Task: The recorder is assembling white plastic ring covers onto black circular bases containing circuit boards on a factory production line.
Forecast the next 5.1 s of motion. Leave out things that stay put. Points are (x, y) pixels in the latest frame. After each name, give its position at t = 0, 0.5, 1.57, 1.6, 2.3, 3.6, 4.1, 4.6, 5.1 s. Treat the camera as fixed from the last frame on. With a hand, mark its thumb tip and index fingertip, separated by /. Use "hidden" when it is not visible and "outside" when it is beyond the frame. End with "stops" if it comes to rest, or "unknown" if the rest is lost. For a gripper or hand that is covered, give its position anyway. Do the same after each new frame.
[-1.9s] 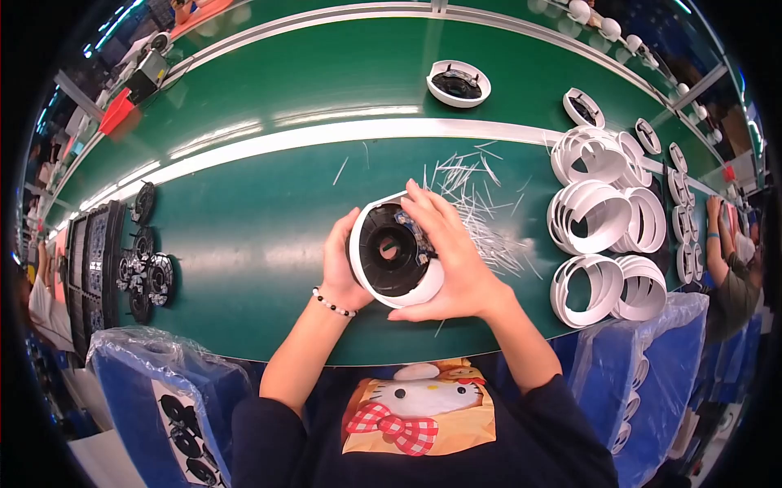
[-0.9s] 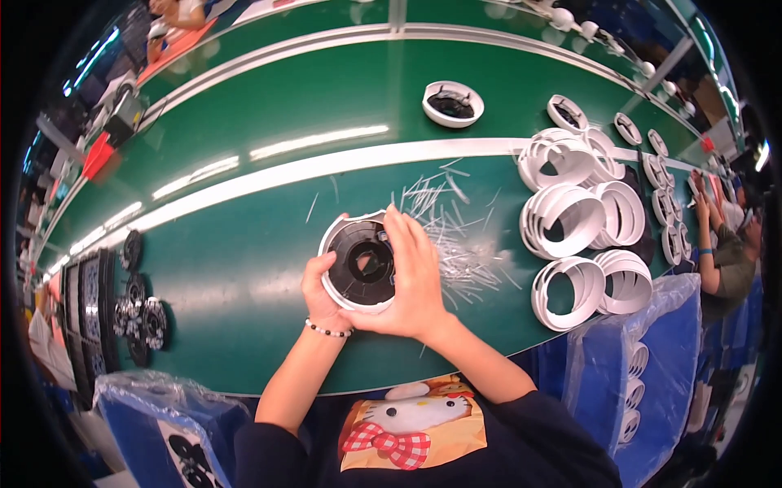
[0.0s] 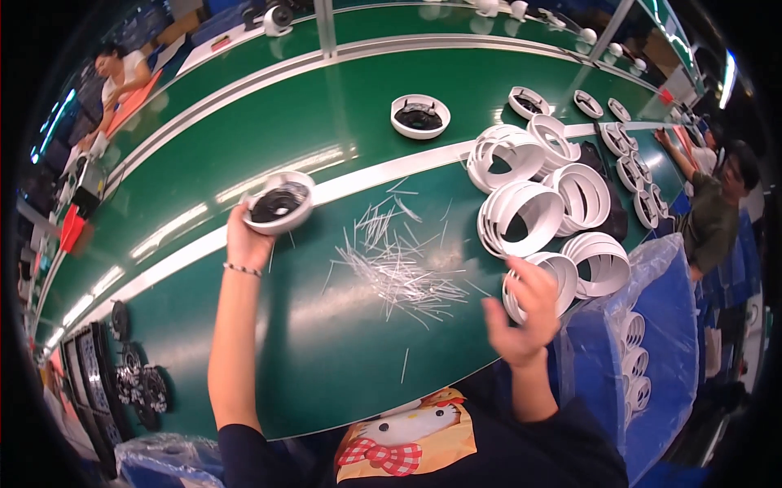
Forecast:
white plastic ring cover: (277, 204) (228, 208) stops
black round base with circuit board: (277, 201) (226, 208) stops
white plastic ring cover: (541, 285) (544, 279) (324, 367) (322, 368) (328, 303) (308, 316) (307, 327) (321, 315) (339, 303)
black round base with circuit board: (153, 389) (153, 389) (203, 371) (206, 370) (216, 264) (285, 332) (288, 340) (313, 324) (333, 306)
left hand: (245, 200)/(266, 191) (180, 198)/(178, 195) (207, 353)/(186, 343) (207, 354)/(188, 348) (230, 235)/(224, 220) (244, 310)/(308, 278) (261, 320)/(304, 287) (283, 305)/(321, 276) (302, 268)/(347, 267)
right hand: (486, 298)/(508, 276) (519, 305)/(525, 297) (354, 402)/(305, 363) (359, 400)/(299, 355) (326, 351)/(338, 257) (308, 367)/(327, 264) (320, 370)/(293, 276) (324, 358)/(321, 263) (368, 328)/(363, 305)

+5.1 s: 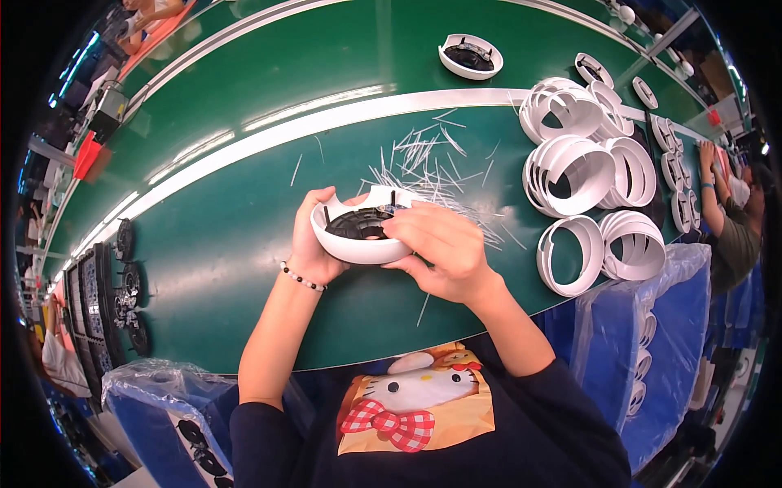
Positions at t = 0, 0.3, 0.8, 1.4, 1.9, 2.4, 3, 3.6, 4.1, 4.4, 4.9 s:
white plastic ring cover: (367, 228) (385, 209) (385, 211) (398, 206) (403, 215) (425, 255) (339, 91) (369, 62) stops
black round base with circuit board: (363, 224) (380, 208) (383, 208) (398, 212) (400, 215) (421, 250) (337, 91) (369, 62) stops
white plastic ring cover: (571, 255) (571, 255) (571, 255) (571, 255) (571, 255) (571, 255) (571, 255) (564, 259) (590, 267) (385, 281) (366, 284)
black round base with circuit board: (129, 281) (129, 281) (129, 281) (129, 281) (129, 281) (129, 281) (129, 281) (129, 281) (171, 246) (209, 219) (254, 212)
left hand: (329, 186)/(378, 192) (342, 186)/(384, 183) (340, 189)/(378, 185) (341, 212)/(370, 216) (352, 221)/(367, 201) (379, 261)/(388, 226) (303, 93)/(316, 106) (158, 188)/(151, 192) (143, 259)/(139, 255) (226, 210)/(214, 210) (260, 202)/(240, 184)
right hand: (395, 260)/(395, 232) (387, 255)/(377, 226) (388, 247)/(392, 219) (423, 267)/(415, 258) (428, 275)/(428, 266) (422, 179)/(441, 203) (545, 261)/(564, 240) (544, 284)/(548, 279) (548, 297)/(555, 298) (368, 336)/(377, 332) (380, 328)/(361, 237)

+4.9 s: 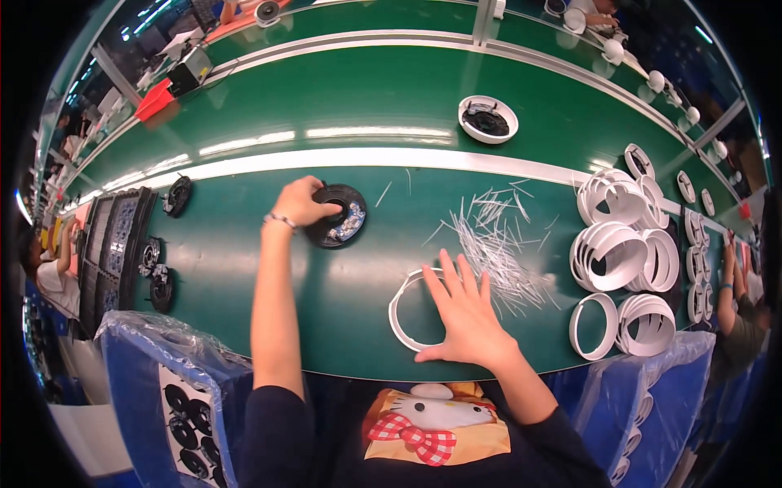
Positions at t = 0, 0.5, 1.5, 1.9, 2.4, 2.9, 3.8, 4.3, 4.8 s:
white plastic ring cover: (429, 310) (413, 224) (440, 220) (405, 237) (399, 235) (389, 240) (471, 194) (450, 102) (445, 104)
black round base with circuit board: (335, 216) (379, 214) (399, 221) (393, 237) (393, 235) (387, 241) (467, 196) (451, 100) (445, 104)
left hand: (336, 209)/(319, 185) (370, 209)/(366, 194) (381, 221)/(388, 193) (362, 212)/(407, 213) (356, 206)/(408, 206) (358, 215)/(405, 209) (406, 176)/(436, 176) (400, 95)/(388, 99) (208, 190)/(195, 189)
right hand: (424, 353)/(433, 268) (395, 275)/(460, 193) (429, 254)/(470, 189) (386, 287)/(444, 200) (379, 289)/(430, 203) (385, 288)/(404, 208) (413, 280)/(476, 219) (571, 355)/(598, 338) (576, 348)/(581, 343)

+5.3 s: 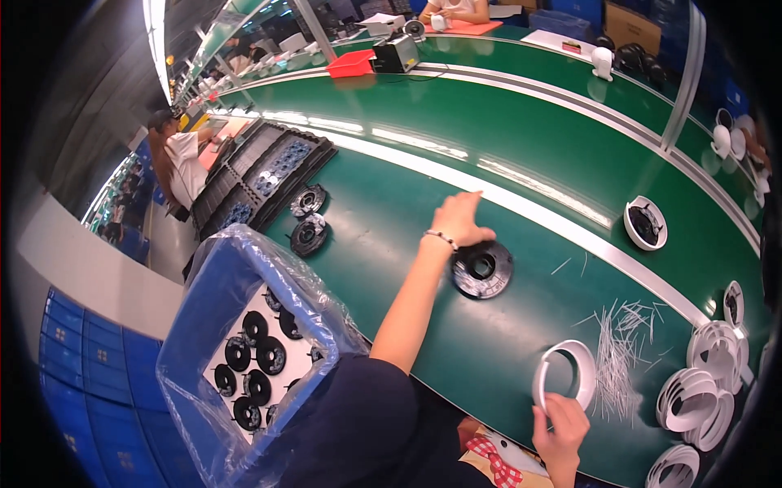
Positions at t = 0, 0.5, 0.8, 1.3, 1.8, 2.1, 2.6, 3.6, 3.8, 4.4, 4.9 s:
white plastic ring cover: (566, 378) (547, 368) (559, 361) (570, 329) (560, 332) (564, 329) (611, 338) (698, 275) stops
black round base with circuit board: (481, 268) (525, 289) (554, 296) (574, 326) (575, 331) (578, 331) (629, 347) (698, 275) stops
white plastic ring cover: (693, 400) (693, 400) (693, 400) (693, 400) (693, 400) (693, 400) (693, 400) (696, 407) (701, 402) (542, 377) (577, 349)
black round base with circuit board: (309, 234) (309, 234) (309, 234) (309, 234) (309, 234) (309, 234) (309, 234) (309, 234) (281, 241) (504, 276) (558, 284)
left hand: (489, 230)/(479, 191) (510, 272)/(507, 251) (529, 281)/(530, 266) (536, 282)/(569, 307) (536, 286)/(565, 309) (529, 287)/(562, 308) (568, 299)/(591, 300) (435, 169)/(430, 162) (319, 229)/(324, 227) (474, 263)/(477, 245) (510, 260)/(510, 250)
right hand: (539, 409)/(546, 402) (510, 398)/(561, 344) (521, 392)/(584, 337) (523, 355)/(605, 314) (515, 364)/(587, 314) (517, 357)/(589, 313) (549, 349)/(628, 331) (720, 410)/(726, 403) unknown

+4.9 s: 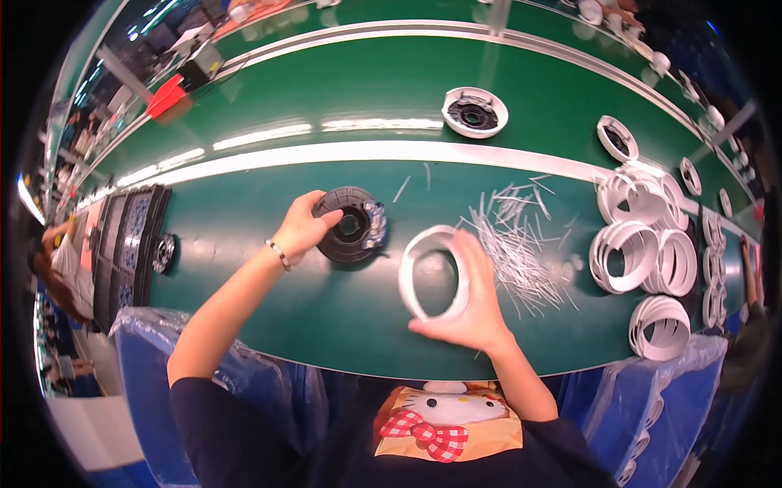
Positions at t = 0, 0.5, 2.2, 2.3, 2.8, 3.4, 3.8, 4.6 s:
white plastic ring cover: (435, 276) (488, 243) (490, 180) (428, 138) (300, 148) stops
black round base with circuit board: (351, 224) (498, 248) (509, 177) (436, 136) (300, 148) stops
white plastic ring cover: (627, 255) (627, 255) (627, 255) (627, 255) (626, 252) (535, 300) (433, 310) (494, 243)
black round base with circuit board: (164, 253) (164, 253) (164, 253) (164, 253) (164, 253) (183, 259) (259, 247) (435, 199)
left hand: (341, 214)/(339, 204) (427, 205)/(473, 208) (398, 169)/(428, 165) (363, 138)/(389, 131) (275, 123)/(268, 123) (201, 249)/(196, 245) (256, 230)/(236, 212) (406, 175)/(404, 173)
right hand: (422, 321)/(461, 238) (439, 283)/(520, 216) (462, 294)/(537, 235) (533, 284)/(574, 249) (608, 275)/(612, 268) (521, 306)/(534, 292) (419, 338)/(421, 320) (483, 264)/(521, 213)

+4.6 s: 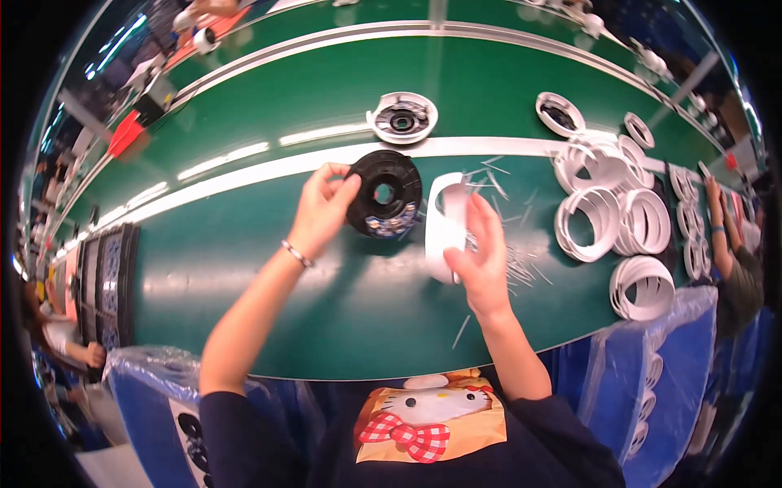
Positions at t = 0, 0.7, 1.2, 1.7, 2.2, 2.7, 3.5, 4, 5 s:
white plastic ring cover: (447, 228) (417, 243) (412, 244) (407, 244) (397, 249) (388, 249) (378, 251) (370, 242) (356, 109)
black round base with circuit board: (384, 194) (402, 251) (398, 251) (392, 261) (389, 254) (388, 253) (382, 254) (377, 248) (355, 106)
left hand: (355, 176)/(353, 175) (351, 223)/(406, 223) (355, 235)/(401, 220) (356, 237)/(399, 229) (347, 231)/(394, 221) (344, 232)/(390, 221) (337, 234)/(383, 213) (345, 255)/(379, 215) (331, 104)/(308, 116)
right hand: (440, 250)/(475, 195) (395, 299)/(459, 207) (381, 301)/(447, 222) (396, 305)/(425, 200) (376, 302)/(430, 216) (379, 304)/(429, 214) (374, 310)/(409, 217) (360, 296)/(412, 205) (479, 423)/(495, 417)

